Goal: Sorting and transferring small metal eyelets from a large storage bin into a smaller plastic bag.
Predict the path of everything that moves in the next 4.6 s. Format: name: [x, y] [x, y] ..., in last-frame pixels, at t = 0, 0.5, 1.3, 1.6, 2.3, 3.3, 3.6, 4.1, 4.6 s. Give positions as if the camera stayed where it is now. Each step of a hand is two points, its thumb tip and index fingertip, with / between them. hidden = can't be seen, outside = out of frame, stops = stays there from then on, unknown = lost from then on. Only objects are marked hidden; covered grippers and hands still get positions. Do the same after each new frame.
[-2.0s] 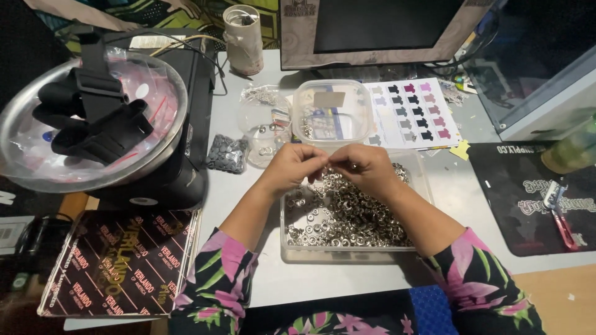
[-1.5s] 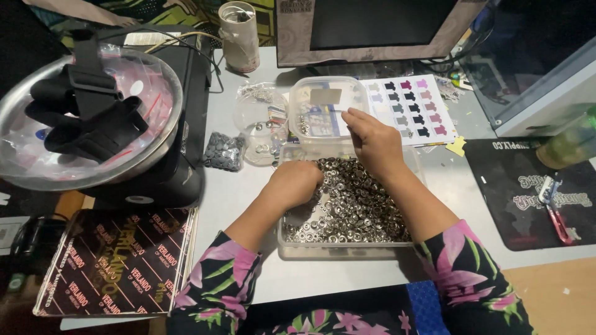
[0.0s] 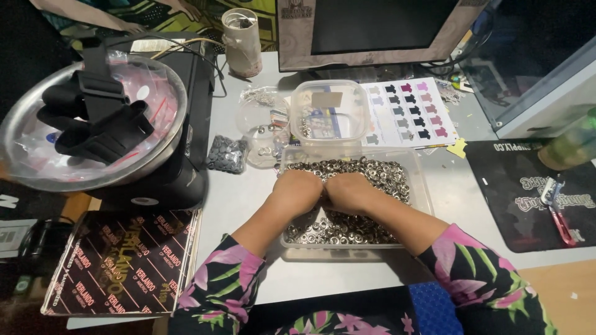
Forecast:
left hand: [307, 188]/[307, 194] [310, 190]/[308, 197] [309, 156]/[317, 160] [316, 117]/[322, 120] [314, 174]/[316, 172] [307, 184]/[307, 190] [311, 188]/[310, 194] [310, 182]/[308, 189] [312, 191]/[311, 196]
right hand: [326, 203]/[336, 202] [326, 201]/[336, 199] [333, 199]/[330, 199] [333, 201]/[333, 199] [341, 172]/[335, 172] [333, 204]/[332, 206] [348, 134]/[349, 133] [336, 159]/[331, 158] [328, 196]/[331, 195]

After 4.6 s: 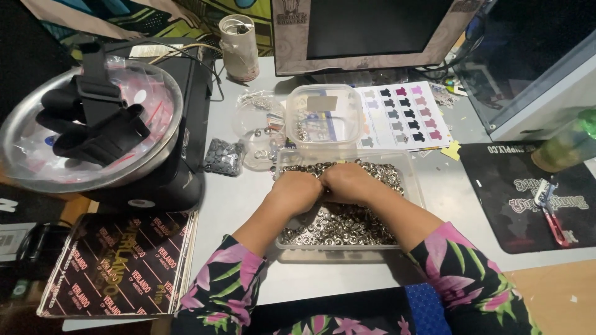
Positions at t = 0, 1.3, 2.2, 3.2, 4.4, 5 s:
left hand: [307, 192]/[306, 197] [306, 206]/[308, 200] [306, 129]/[308, 131] [304, 200]/[305, 199] [312, 204]/[314, 209] [311, 195]/[312, 199]
right hand: [323, 197]/[326, 196] [347, 129]/[343, 127] [319, 207]/[317, 205] [327, 210]/[323, 211] [347, 195]/[343, 196] [342, 190]/[339, 188]

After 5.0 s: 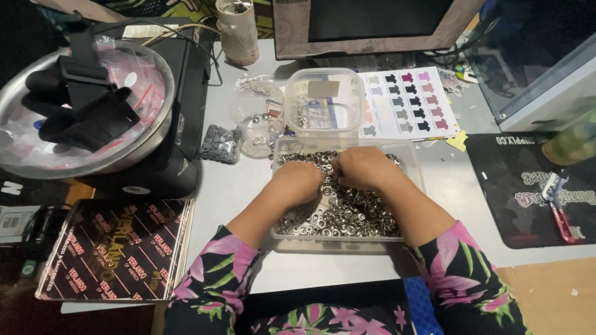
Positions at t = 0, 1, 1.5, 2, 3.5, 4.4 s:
left hand: [312, 186]/[313, 189] [316, 204]/[318, 195] [309, 208]/[306, 203] [299, 181]/[304, 182] [309, 114]/[308, 120] [309, 200]/[305, 199]
right hand: [344, 181]/[341, 179] [333, 187]/[335, 185] [326, 210]/[333, 199] [316, 213]/[317, 204] [326, 212]/[323, 212] [324, 215]/[326, 208]

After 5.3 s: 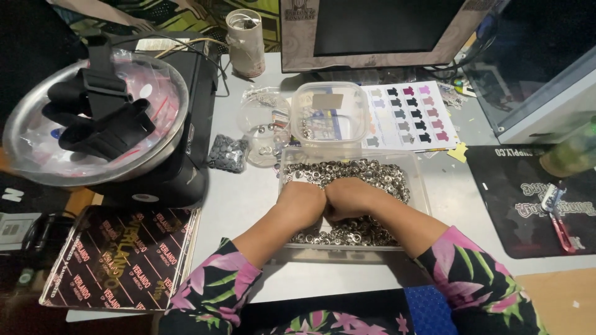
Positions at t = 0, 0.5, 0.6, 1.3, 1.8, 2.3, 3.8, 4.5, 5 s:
left hand: [312, 202]/[311, 207] [318, 193]/[313, 195] [317, 164]/[309, 168] [312, 154]/[313, 153] [308, 202]/[306, 205] [314, 206]/[312, 209] [320, 239]/[324, 233] [315, 188]/[323, 185] [304, 192]/[305, 193]
right hand: [334, 217]/[334, 215] [338, 211]/[340, 206] [342, 211]/[343, 205] [344, 184]/[334, 182] [363, 130]/[358, 127] [363, 133]/[358, 128] [332, 181]/[327, 175] [331, 238]/[322, 245] [322, 238]/[319, 238]

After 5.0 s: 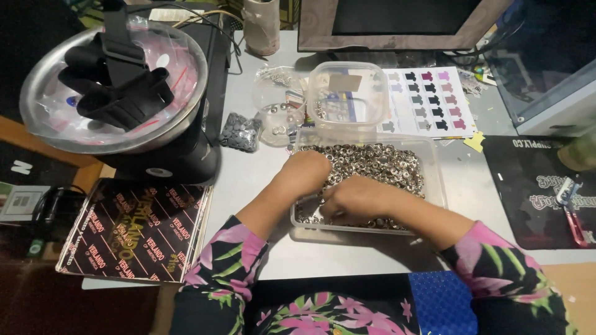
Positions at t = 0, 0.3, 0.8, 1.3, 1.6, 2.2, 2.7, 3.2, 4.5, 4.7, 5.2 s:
left hand: [317, 176]/[318, 177] [318, 177]/[318, 177] [317, 178]/[318, 178] [339, 180]/[343, 188] [336, 175]/[337, 179] [338, 182]/[336, 186] [338, 118]/[336, 121] [332, 119]/[333, 117] [336, 131]/[335, 130] [339, 139]/[337, 137] [343, 200]/[350, 195]
right hand: [335, 221]/[333, 221] [330, 226]/[334, 223] [349, 176]/[343, 179] [360, 163]/[355, 164] [358, 163]/[355, 164] [363, 159]/[362, 159] [366, 156]/[361, 156] [324, 203]/[325, 203] [342, 217]/[343, 217] [348, 185]/[340, 184] [369, 107]/[356, 108]

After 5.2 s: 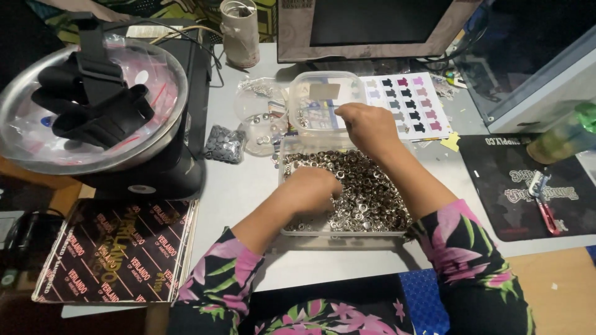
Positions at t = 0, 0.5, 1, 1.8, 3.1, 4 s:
left hand: [329, 206]/[336, 201] [338, 229]/[350, 232] [319, 212]/[319, 213] [302, 182]/[303, 182] [315, 187]/[317, 188] [314, 158]/[317, 156]
right hand: [348, 115]/[336, 116] [344, 122]/[335, 127] [337, 131]/[332, 137] [323, 206]/[322, 206] [340, 135]/[337, 139] [308, 187]/[317, 190]

